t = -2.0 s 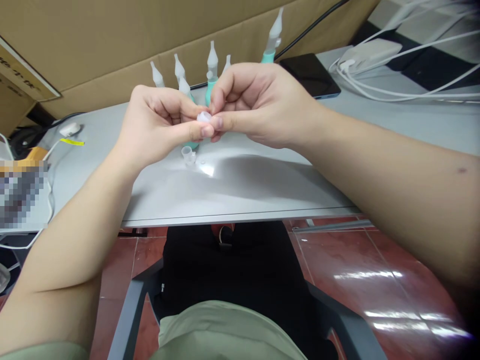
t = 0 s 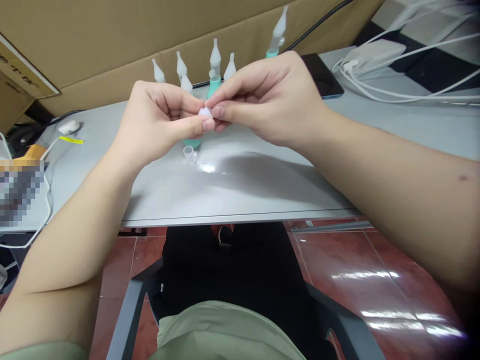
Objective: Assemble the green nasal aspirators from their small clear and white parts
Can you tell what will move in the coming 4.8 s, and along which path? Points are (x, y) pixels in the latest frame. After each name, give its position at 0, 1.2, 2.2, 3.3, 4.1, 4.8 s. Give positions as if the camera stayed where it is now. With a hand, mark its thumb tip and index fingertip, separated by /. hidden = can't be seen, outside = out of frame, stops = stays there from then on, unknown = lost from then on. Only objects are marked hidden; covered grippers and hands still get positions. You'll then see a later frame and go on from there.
white nozzle tip: (205, 114) (207, 121) (207, 127) (190, 173) stops
left hand: (221, 125)/(209, 115) (222, 135)/(206, 125) (210, 139)/(209, 136) (181, 177)/(191, 181) (195, 172)/(198, 166) (195, 84)/(170, 59)
right hand: (197, 119)/(206, 109) (201, 130)/(212, 126) (203, 133)/(213, 130) (209, 169)/(219, 179) (219, 115)/(228, 119) (222, 102)/(235, 94)

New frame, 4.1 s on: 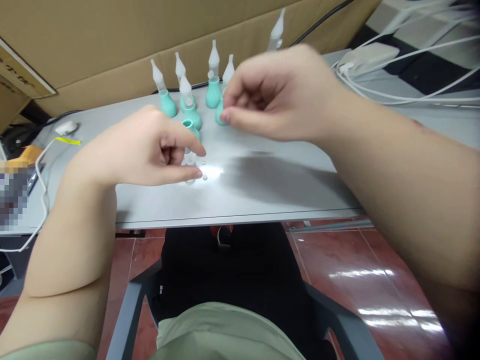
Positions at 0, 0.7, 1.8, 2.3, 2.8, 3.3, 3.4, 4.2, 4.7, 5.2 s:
green aspirator bulb: (193, 116) (193, 116) (222, 123) (225, 127) (229, 124) (235, 127) (237, 127) (239, 129) (235, 128) (236, 134)
clear connector chamber: (188, 102) (188, 102) (205, 100) (208, 111) (207, 108) (209, 110) (210, 111) (196, 89) (202, 110) (209, 125)
white nozzle tip: (185, 87) (185, 87) (194, 76) (195, 91) (190, 88) (190, 91) (191, 92) (171, 65) (186, 81) (200, 99)
left hand: (197, 173)/(199, 166) (197, 84)/(171, 59) (212, 117)/(196, 83) (224, 90)/(207, 100) (220, 85)/(203, 109) (211, 85)/(201, 112) (210, 89)/(200, 112) (200, 36)/(190, 72) (212, 84)/(199, 95) (230, 101)/(211, 114)
right hand: (221, 115)/(230, 119) (223, 103)/(237, 95) (200, 117)/(209, 87) (204, 136)/(196, 105) (206, 129)/(230, 129) (204, 145)/(224, 137) (203, 146)/(225, 138) (214, 147)/(218, 138) (227, 129)/(225, 122) (229, 119)/(222, 112)

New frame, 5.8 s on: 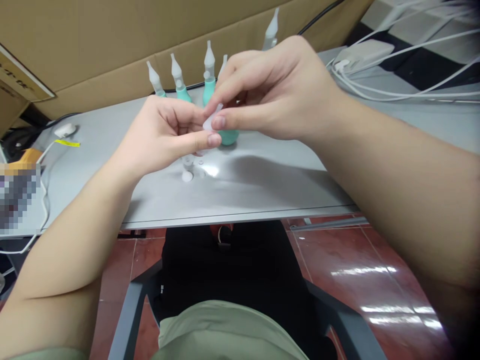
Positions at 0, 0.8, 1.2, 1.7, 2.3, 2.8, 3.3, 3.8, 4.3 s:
clear connector chamber: (206, 136) (207, 130) (210, 129) (198, 110) (204, 120) stops
white nozzle tip: (212, 119) (218, 120) (221, 116) (237, 152) (236, 173) stops
tiny clear valve plug: hidden hidden hidden (206, 110) (213, 123) (213, 116) stops
left hand: (225, 137)/(208, 135) (233, 137)/(214, 137) (236, 140)/(214, 138) (209, 118)/(202, 116) (234, 127)/(205, 124) (226, 125)/(206, 119) (223, 137)/(204, 121) (220, 142)/(197, 122) (221, 139)/(188, 122)
right hand: (204, 127)/(206, 122) (206, 125)/(211, 123) (205, 132)/(215, 124) (227, 161)/(227, 157) (223, 164)/(234, 161) (203, 128)/(220, 121) (207, 123)/(216, 123) (207, 117)/(217, 118) (205, 116)/(217, 120)

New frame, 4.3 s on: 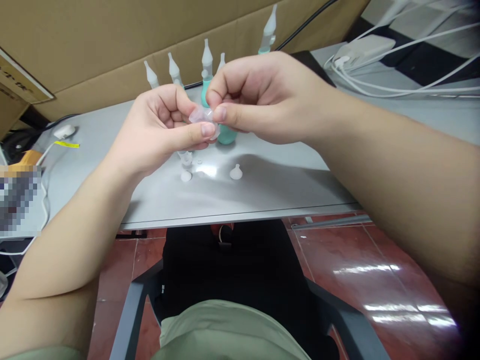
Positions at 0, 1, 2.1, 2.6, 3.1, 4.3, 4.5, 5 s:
left hand: (219, 137)/(186, 120) (220, 133)/(192, 120) (221, 135)/(187, 122) (222, 140)/(193, 125) (222, 138)/(199, 124) (223, 132)/(194, 120) (225, 132)/(195, 121) (225, 139)/(200, 126)
right hand: (203, 115)/(216, 118) (209, 121)/(212, 116) (204, 118)/(211, 117) (204, 118)/(216, 120) (203, 115)/(217, 122) (209, 107)/(215, 116) (207, 106)/(216, 115) (200, 119)/(218, 124)

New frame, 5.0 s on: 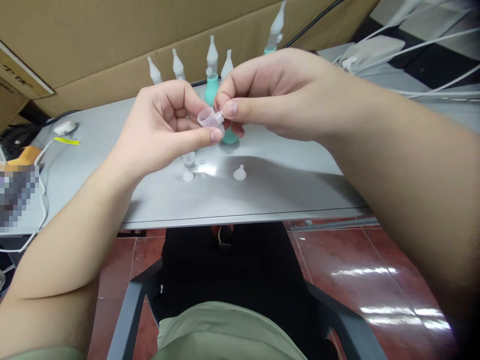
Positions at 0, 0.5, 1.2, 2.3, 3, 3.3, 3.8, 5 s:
clear connector chamber: (210, 121) (212, 122) (218, 133) (226, 156) (231, 156) stops
white nozzle tip: (239, 173) (239, 173) (239, 173) (239, 173) (237, 170) (237, 115) (238, 120) (228, 121)
tiny clear valve plug: (221, 116) (226, 111) hidden (246, 161) stops
left hand: (231, 139)/(205, 125) (232, 142)/(207, 124) (222, 153)/(225, 128) (212, 159)/(219, 157) (213, 122)/(234, 135) (207, 131)/(269, 115) (231, 133)/(245, 122) (225, 124)/(228, 135)
right hand: (205, 117)/(224, 123) (208, 118)/(228, 119) (260, 137)/(250, 140) (240, 143)/(241, 148) (237, 161)/(238, 166) (231, 106)/(240, 104) (225, 119)/(228, 118) (212, 133)/(235, 121)

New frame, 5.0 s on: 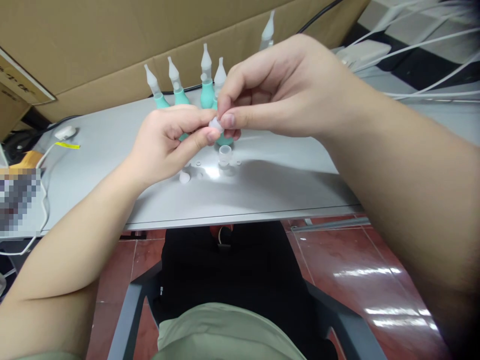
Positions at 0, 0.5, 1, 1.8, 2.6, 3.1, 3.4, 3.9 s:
white nozzle tip: (216, 125) (213, 127) (213, 121) (213, 117) (213, 121) (212, 114) stops
left hand: (217, 127)/(222, 137) (219, 130)/(218, 144) (221, 124)/(222, 142) (222, 123)/(218, 145) (223, 128)/(216, 140) (221, 118)/(215, 137) stops
right hand: (205, 135)/(226, 124) (207, 136)/(220, 127) (202, 128)/(220, 119) (203, 119)/(221, 116) (204, 126)/(220, 124) (201, 119)/(226, 115) (203, 125)/(221, 116) (210, 115)/(219, 116)

